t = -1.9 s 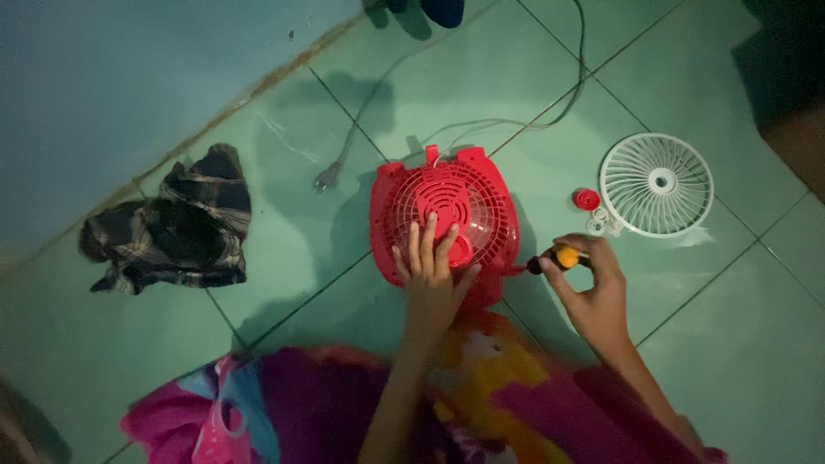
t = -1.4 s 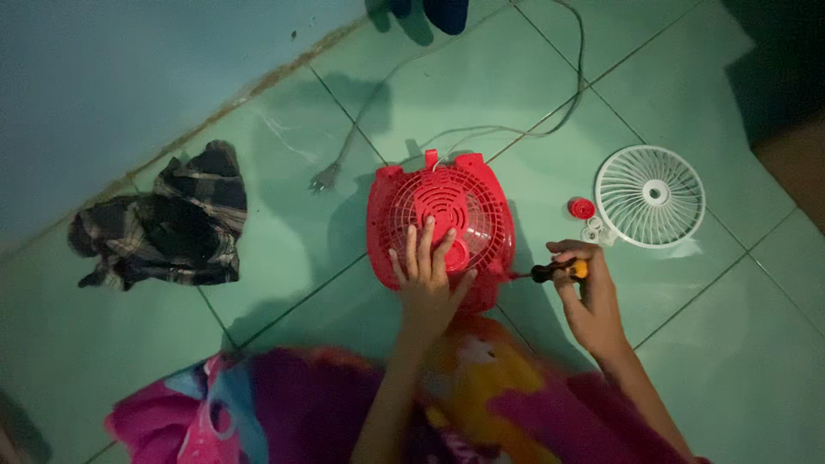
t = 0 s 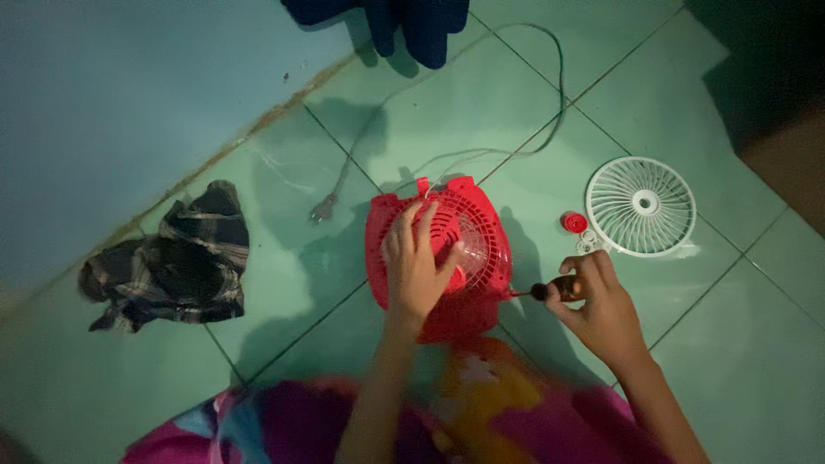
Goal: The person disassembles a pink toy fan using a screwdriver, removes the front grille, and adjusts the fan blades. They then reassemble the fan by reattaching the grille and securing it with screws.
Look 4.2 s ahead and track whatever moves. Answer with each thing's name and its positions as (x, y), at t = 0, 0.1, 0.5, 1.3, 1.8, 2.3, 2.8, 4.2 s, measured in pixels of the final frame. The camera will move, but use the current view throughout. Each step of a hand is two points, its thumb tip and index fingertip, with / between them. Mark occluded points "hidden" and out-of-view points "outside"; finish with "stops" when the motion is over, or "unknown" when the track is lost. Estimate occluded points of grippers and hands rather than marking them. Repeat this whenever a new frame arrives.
left hand: (461, 244)/(430, 202) (463, 235)/(446, 192) (460, 235)/(458, 198) (460, 234)/(455, 202) (460, 236)/(449, 197) (459, 238)/(447, 204) (461, 237)/(452, 206) (462, 233)/(447, 189)
right hand: (549, 292)/(565, 270) (549, 298)/(570, 271) (556, 292)/(578, 273) (536, 292)/(550, 269) (543, 293)/(559, 285) (544, 292)/(559, 272) (549, 294)/(566, 277) (536, 309)/(542, 284)

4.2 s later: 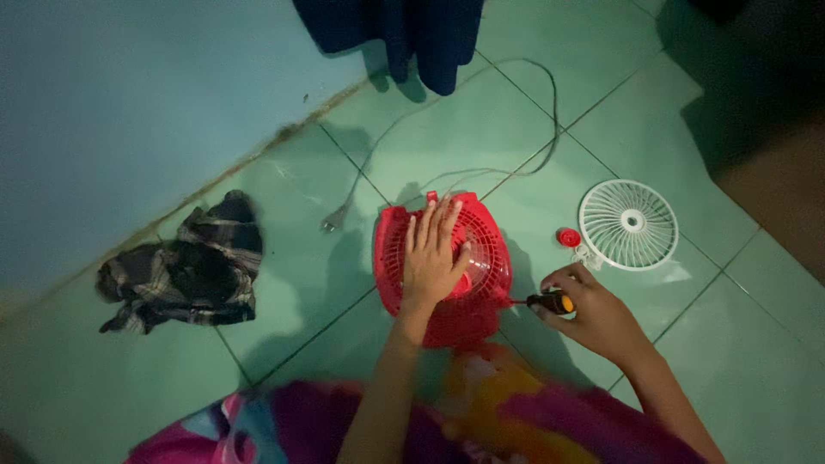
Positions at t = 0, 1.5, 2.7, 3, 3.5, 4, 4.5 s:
right hand: (538, 314)/(543, 292) (540, 315)/(554, 285) (528, 303)/(532, 276) (541, 301)/(550, 285) (542, 308)/(546, 300) (527, 315)/(531, 304) (532, 309)/(541, 288)

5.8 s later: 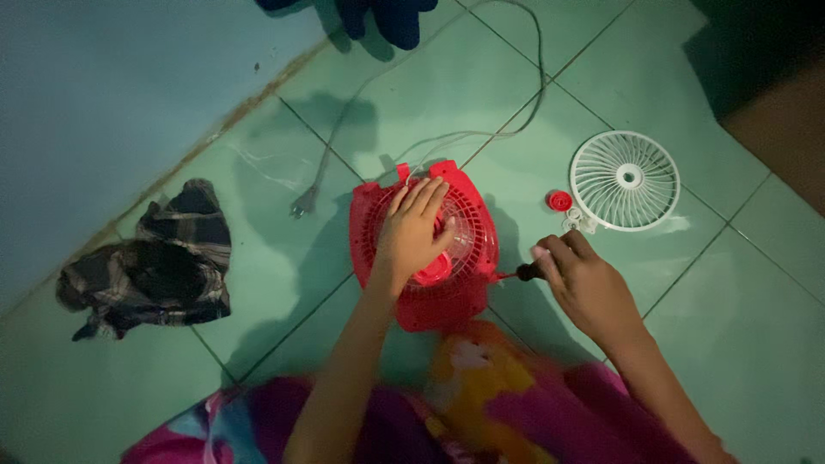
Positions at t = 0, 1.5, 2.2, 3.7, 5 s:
left hand: (448, 221)/(442, 184) (448, 220)/(440, 180) (449, 220)/(440, 182) (450, 219)/(442, 182) (420, 236)/(427, 212)
right hand: (535, 259)/(543, 253) (536, 285)/(546, 269) (533, 291)/(534, 259) (517, 253)/(537, 244) (516, 270)/(544, 238)

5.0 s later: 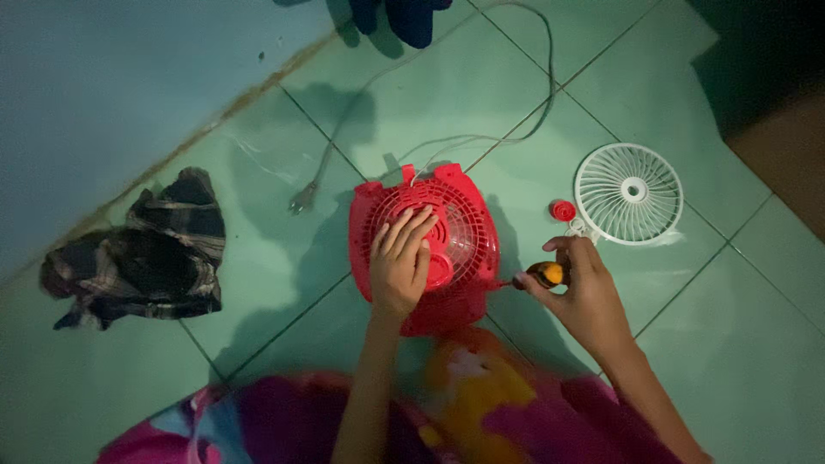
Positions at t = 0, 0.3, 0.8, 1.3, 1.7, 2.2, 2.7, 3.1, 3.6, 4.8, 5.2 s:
right hand: (519, 279)/(548, 249) (516, 279)/(548, 250) (520, 278)/(542, 259) (524, 271)/(552, 261) (524, 279)/(531, 254) (530, 284)/(553, 270) (532, 289)/(554, 272) (546, 287)/(562, 263) (530, 281)/(554, 265) (534, 292)/(535, 258) (531, 272)/(555, 258)

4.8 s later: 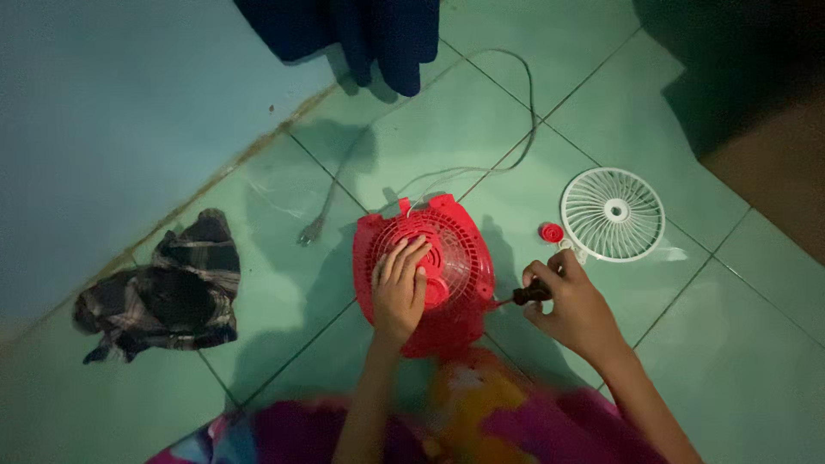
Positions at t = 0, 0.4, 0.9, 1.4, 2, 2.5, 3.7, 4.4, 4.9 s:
black and yellow screwdriver: (526, 295) (527, 296) (524, 296) (525, 297) (528, 296) (526, 298) (530, 297) (533, 369) (533, 369)
left hand: (422, 267)/(426, 245) (421, 269)/(425, 246) (420, 268)/(424, 245) (419, 268)/(425, 247) (421, 267)/(425, 245) (421, 266)/(424, 243) (419, 265)/(407, 232) (418, 270)/(412, 239) (419, 267)/(398, 233)
right hand: (527, 310)/(526, 278) (523, 291)/(545, 277) (518, 298)/(533, 282) (522, 303)/(534, 287) (529, 302)/(535, 289) (523, 291)/(533, 280) (529, 302)/(547, 283) (531, 332)/(537, 290) (533, 332)/(532, 313)

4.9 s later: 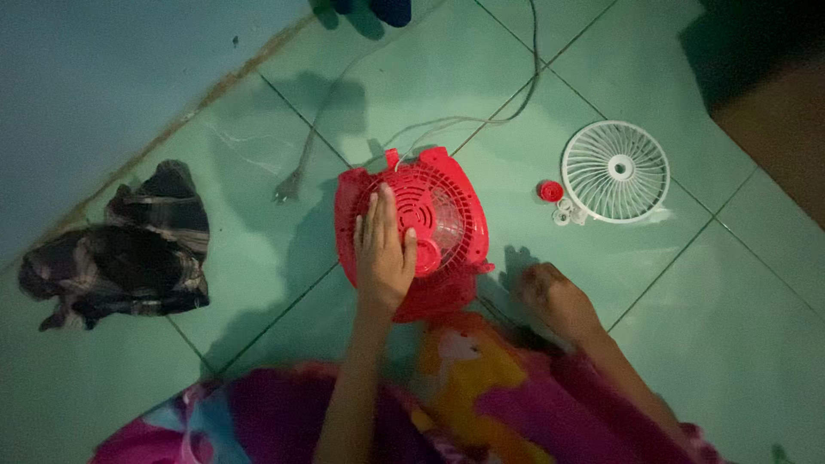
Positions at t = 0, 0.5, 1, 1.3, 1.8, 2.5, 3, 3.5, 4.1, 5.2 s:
small metal screw: hidden (486, 268) (486, 269) (487, 269) (488, 270) (488, 266) (558, 272) (588, 274) (576, 272) hidden
left hand: (409, 228)/(387, 191) (409, 230)/(395, 195) (408, 232)/(395, 197) (408, 233)/(394, 196) (409, 232)/(396, 197) (407, 233)/(393, 197) (431, 220)/(410, 186) (588, 276)/(591, 260) (568, 277)/(565, 267) (506, 293)/(504, 289)
right hand: (525, 296)/(525, 277) (492, 274)/(492, 265) (488, 280)/(495, 263) (492, 279)/(489, 257) (499, 285)/(493, 267) (498, 270)/(493, 261) (565, 271)/(561, 277) (589, 273)/(568, 271) (583, 273)/(568, 279) (611, 233)/(618, 227)

